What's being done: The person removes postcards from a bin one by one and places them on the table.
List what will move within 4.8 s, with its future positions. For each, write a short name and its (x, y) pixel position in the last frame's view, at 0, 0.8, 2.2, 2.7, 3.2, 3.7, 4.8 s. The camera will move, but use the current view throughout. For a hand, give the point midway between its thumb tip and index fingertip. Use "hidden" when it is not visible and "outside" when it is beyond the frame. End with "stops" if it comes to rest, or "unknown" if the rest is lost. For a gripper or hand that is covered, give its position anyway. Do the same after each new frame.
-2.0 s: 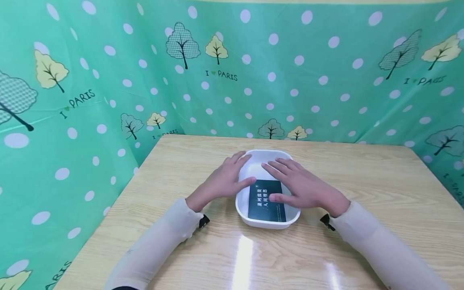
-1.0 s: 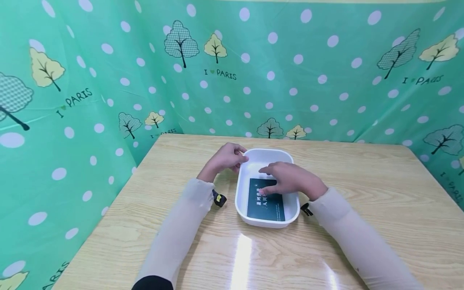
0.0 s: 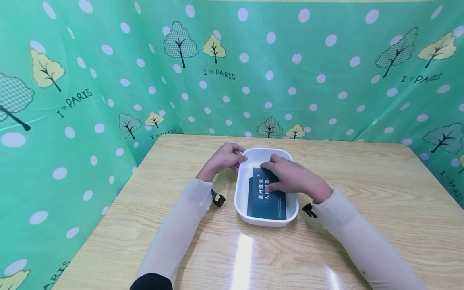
dark green postcard with two sideways lines (星河滚烫): (269, 192) (275, 161) (316, 173) (316, 182) stops
right hand: (261, 179) (284, 138) (315, 153) (315, 167) (313, 169) (297, 152) (260, 182)

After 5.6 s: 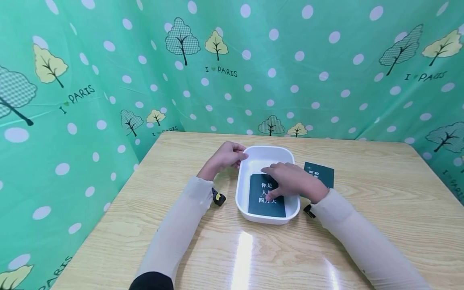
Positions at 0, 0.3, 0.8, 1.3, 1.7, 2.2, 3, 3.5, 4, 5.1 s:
dark green postcard with large upright text (你是人间四月天): (268, 195) (268, 192) (265, 189) (267, 179) (276, 162) (302, 150) (327, 153) (322, 168) (318, 179) (317, 183)
right hand: (261, 186) (261, 182) (259, 171) (265, 161) (282, 143) (312, 125) (336, 127) (323, 145) (315, 164) (309, 158)

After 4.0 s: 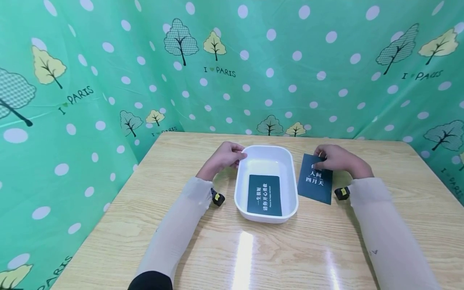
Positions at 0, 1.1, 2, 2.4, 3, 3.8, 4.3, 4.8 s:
dark green postcard with sideways text (一生很短): (265, 195) (265, 195) (265, 195) (264, 195) (263, 193) (264, 184) (267, 175) (270, 159)
right hand: (313, 163) (308, 157) (262, 179) (263, 189) (262, 185) (262, 164) (266, 154) (277, 138)

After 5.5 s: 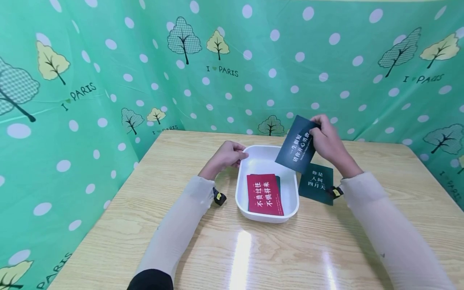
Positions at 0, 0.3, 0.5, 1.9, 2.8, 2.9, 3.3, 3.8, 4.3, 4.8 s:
dark green postcard with sideways text (一生很短): (299, 144) (310, 148) (316, 151) (316, 182) stops
right hand: (311, 124) (322, 127) (327, 129) (314, 170) (296, 150) (290, 149) (270, 155) (258, 174) (260, 185) (260, 181)

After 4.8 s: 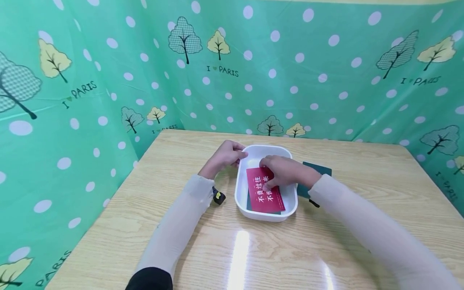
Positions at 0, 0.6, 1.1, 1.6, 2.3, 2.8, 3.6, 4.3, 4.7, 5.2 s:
red postcard with white text: (265, 189) (265, 180) (267, 168) (284, 147) (317, 158) (316, 174) (314, 182) stops
right hand: (259, 180) (259, 164) (267, 147) (293, 125) (328, 137) (320, 155) (316, 171) (316, 171) (315, 169) (298, 154)

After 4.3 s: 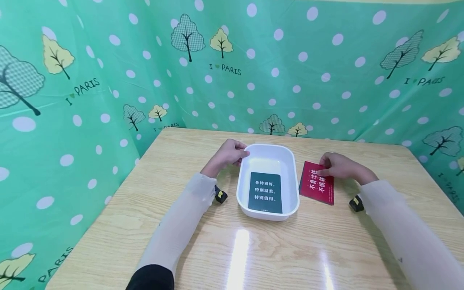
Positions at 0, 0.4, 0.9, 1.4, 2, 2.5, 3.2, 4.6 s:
dark green postcard with three text lines (你特别好): (265, 193) (265, 193) (265, 193) (265, 193) (265, 193) (266, 192) (267, 188) (266, 158)
right hand: (318, 171) (317, 168) (300, 153) (275, 157) (263, 179) (259, 185) (259, 179) (276, 137)

